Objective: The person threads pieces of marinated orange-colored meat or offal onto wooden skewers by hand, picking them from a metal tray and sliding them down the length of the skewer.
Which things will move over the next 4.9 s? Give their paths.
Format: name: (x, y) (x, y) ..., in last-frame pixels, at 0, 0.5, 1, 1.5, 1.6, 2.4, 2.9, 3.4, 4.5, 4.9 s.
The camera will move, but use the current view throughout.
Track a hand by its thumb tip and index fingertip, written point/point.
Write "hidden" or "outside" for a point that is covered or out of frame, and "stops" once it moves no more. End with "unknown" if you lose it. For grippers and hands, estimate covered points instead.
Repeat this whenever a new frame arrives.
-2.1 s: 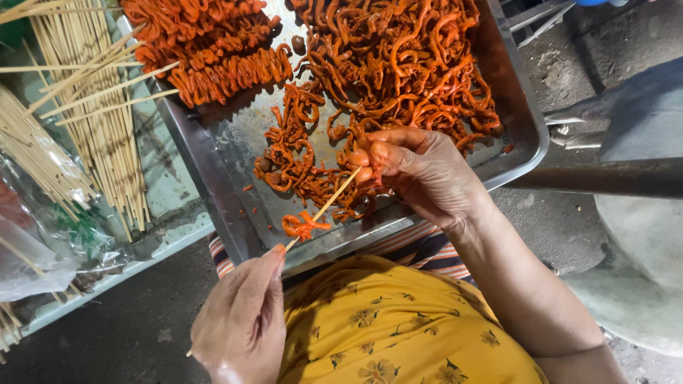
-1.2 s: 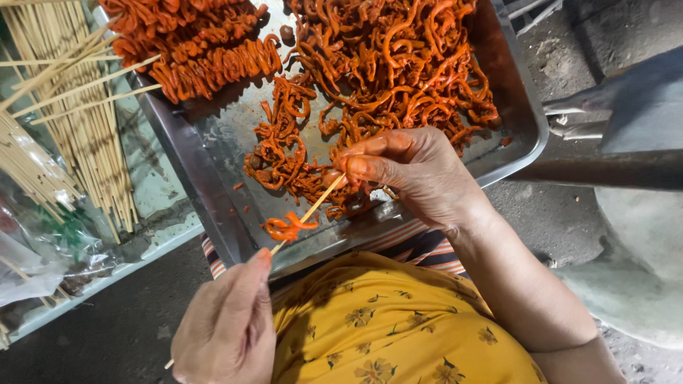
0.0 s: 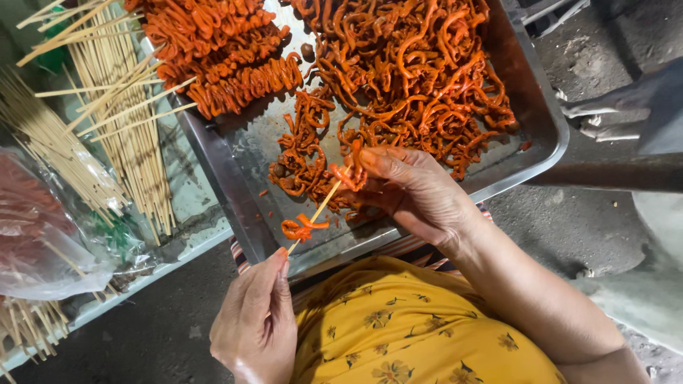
wooden skewer with orange offal: (308, 225) (310, 228) (315, 233) (310, 239) (309, 237) (309, 234) (307, 235) (308, 231) (312, 232) (314, 233)
short orange offal strand: (350, 174) (354, 180) (354, 185) (353, 192) (352, 190) (352, 186) (346, 188) (343, 193) stops
left hand: (284, 263)/(275, 255) (283, 266)/(273, 255) (289, 277)/(283, 262) (283, 274)/(276, 264) (279, 273)/(274, 262) (283, 271)/(274, 259) (282, 275)/(273, 260) (281, 269)/(273, 256) (287, 268)/(279, 260) (287, 273)/(279, 257)
right hand: (377, 155)/(359, 154) (377, 169)/(366, 160) (365, 185)/(357, 170) (368, 176)/(346, 166) (374, 171)/(355, 160) (372, 167)/(359, 163) (369, 182)/(360, 171) (374, 182)/(351, 172) (374, 166)/(369, 149) (372, 170)/(371, 153)

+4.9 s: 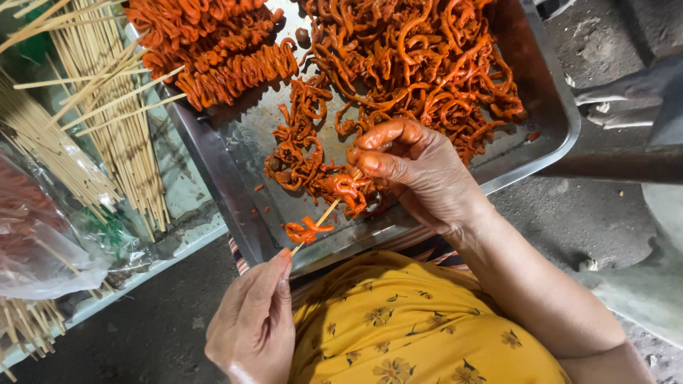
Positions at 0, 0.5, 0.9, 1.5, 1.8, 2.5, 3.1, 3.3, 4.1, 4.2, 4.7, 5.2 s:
wooden skewer with orange offal: (314, 227) (313, 230) (313, 225) (325, 206) (331, 200) (382, 183) (300, 156) (307, 159) (304, 157) (307, 161) (337, 167) (354, 201)
short orange offal strand: (348, 189) (346, 193) (343, 185) (328, 200) (333, 192) (374, 188) (300, 165) (305, 168) (301, 169) (303, 171) (333, 172) (346, 207)
long orange offal strand: hidden hidden hidden hidden hidden hidden hidden hidden hidden hidden (453, 152) (486, 144)
left hand: (287, 268)/(277, 253) (287, 273)/(280, 258) (290, 261)/(280, 251) (304, 245)/(297, 233) (310, 243)/(299, 232) (358, 225)/(355, 208) (289, 212)/(284, 199) (293, 213)/(287, 201) (286, 220)/(282, 204) (291, 221)/(286, 205) (315, 218)/(310, 206) (316, 245)/(313, 234)
right hand: (375, 162)/(374, 143) (360, 176)/(362, 152) (360, 159)/(335, 157) (340, 184)/(319, 180) (337, 201)/(321, 175) (389, 177)/(368, 168) (422, 99)/(432, 69) (396, 88)/(410, 80) (402, 201)/(383, 166) (428, 203)/(404, 160) (510, 196)/(489, 156) (542, 170)/(538, 142)

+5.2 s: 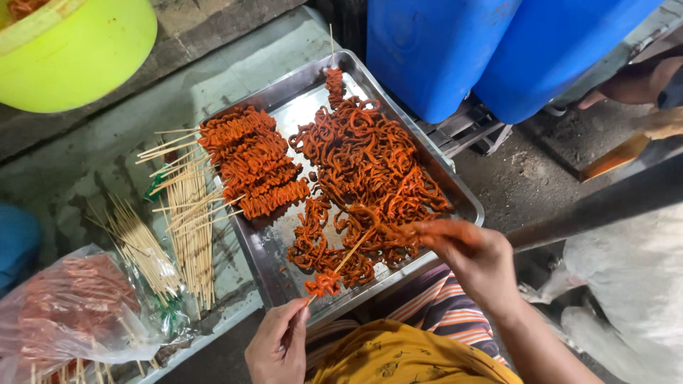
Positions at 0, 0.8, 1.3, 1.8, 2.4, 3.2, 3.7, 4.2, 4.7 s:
wooden skewer with orange offal: (330, 277) (340, 286) (339, 288) (336, 290) (333, 292) (329, 295) (327, 295) (330, 290) (316, 287)
short orange offal strand: (324, 282) (337, 291) (334, 291) (330, 295) (328, 297) (324, 299) (321, 299) (327, 292) (310, 292)
long orange offal strand: (393, 229) (392, 252) (387, 254) (386, 250) (386, 249) (385, 254) (383, 257) (377, 256) (382, 238)
left hand: (304, 310)/(301, 301) (314, 316)/(310, 307) (312, 317)/(309, 304) (307, 322)/(305, 308) (305, 323)/(303, 310) (301, 328)/(300, 311) (295, 331)/(296, 310) (302, 321)/(302, 305) (287, 319)/(283, 303)
right hand: (429, 242)/(421, 226) (396, 248)/(390, 238) (393, 240)/(382, 242) (393, 244)/(385, 242) (392, 237)/(381, 240) (390, 242)/(379, 244) (388, 248)/(377, 248) (376, 250)/(368, 252) (396, 240)/(397, 231)

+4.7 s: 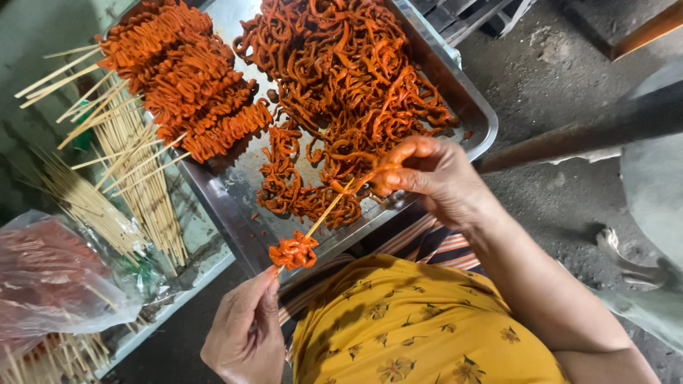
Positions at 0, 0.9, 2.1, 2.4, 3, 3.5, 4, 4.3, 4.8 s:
short orange offal strand: (296, 250) (304, 246) (304, 242) (304, 243) (305, 239) (288, 241) (299, 242) (298, 244) (293, 239)
long orange offal strand: (375, 176) (359, 180) (352, 176) (356, 181) (342, 183) (332, 184) (344, 185) (347, 188) (344, 183)
left hand: (273, 284)/(264, 269) (283, 281)/(274, 268) (285, 276)/(278, 262) (282, 274)/(274, 262) (285, 272)/(276, 260) (267, 275)/(260, 265) (280, 277)/(272, 266) (277, 277)/(267, 265) (271, 272)/(262, 261)
right hand: (392, 177)/(393, 165) (379, 171)/(371, 162) (368, 178)/(362, 164) (373, 178)/(365, 170) (359, 201)/(348, 177) (380, 166)/(378, 159) (369, 168)/(364, 162) (372, 171)/(365, 162) (371, 172)/(349, 162)

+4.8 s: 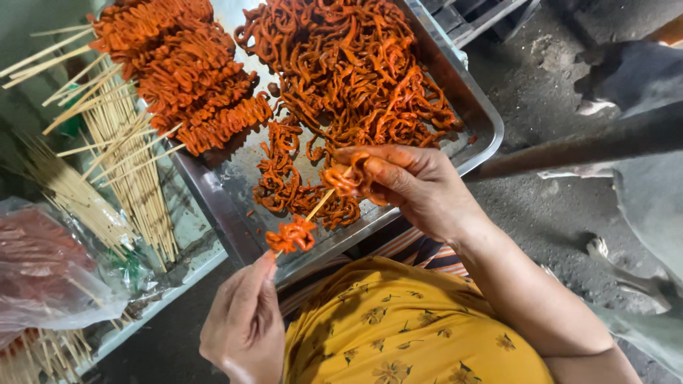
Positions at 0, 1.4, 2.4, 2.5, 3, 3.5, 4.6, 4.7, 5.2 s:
wooden skewer with orange offal: (300, 227) (314, 233) (314, 230) (314, 230) (312, 237) stops
short orange offal strand: (293, 234) (309, 239) (307, 237) (308, 237) (305, 244) stops
long orange offal strand: (347, 177) (342, 196) (344, 192) (345, 192) (345, 199) (348, 192) (347, 203) (346, 202) (349, 196)
left hand: (270, 267)/(261, 255) (288, 271)/(281, 262) (286, 271)/(278, 260) (287, 271)/(279, 260) (282, 281)/(274, 266) (280, 272)/(272, 263) (284, 280)/(279, 269) (287, 277)/(281, 268) (290, 278)/(282, 265)
right hand: (375, 167)/(352, 155) (352, 188)/(345, 178) (385, 160)/(381, 153) (384, 161)/(378, 151) (377, 176)/(373, 162) (378, 163)/(368, 160) (372, 183)/(366, 172) (367, 184)/(361, 172) (380, 168)/(369, 195)

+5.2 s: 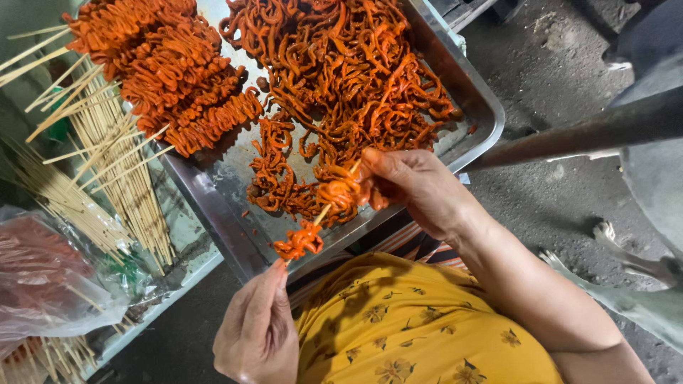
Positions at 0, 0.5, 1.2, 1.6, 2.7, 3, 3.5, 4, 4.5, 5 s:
wooden skewer with orange offal: (308, 233) (309, 234) (307, 231) (303, 236) (301, 237) (300, 237) (306, 235) (311, 228) (313, 222) (312, 217)
short orange offal strand: (302, 239) (303, 241) (301, 240) (296, 244) (294, 245) (293, 245) (299, 243) (305, 236) (309, 229) (309, 223)
long orange offal strand: (345, 189) (339, 192) (338, 188) (333, 190) (334, 192) (333, 194) (336, 193) (334, 189) (325, 204) (327, 192)
left hand: (285, 275)/(276, 263) (283, 273)/(274, 265) (280, 274)/(272, 263) (278, 285)/(272, 271) (274, 282)/(264, 268) (274, 283)/(263, 266) (281, 279)/(272, 268) (287, 270)/(278, 260) (291, 262)/(281, 251) (295, 255)/(287, 245)
right hand: (376, 159)/(366, 187) (376, 159)/(366, 145) (375, 163)/(369, 152) (369, 173)/(364, 157) (366, 168)/(359, 155) (366, 171)/(359, 159) (365, 170)/(357, 163) (353, 168)/(334, 158) (337, 192)/(321, 185) (326, 203)/(318, 181)

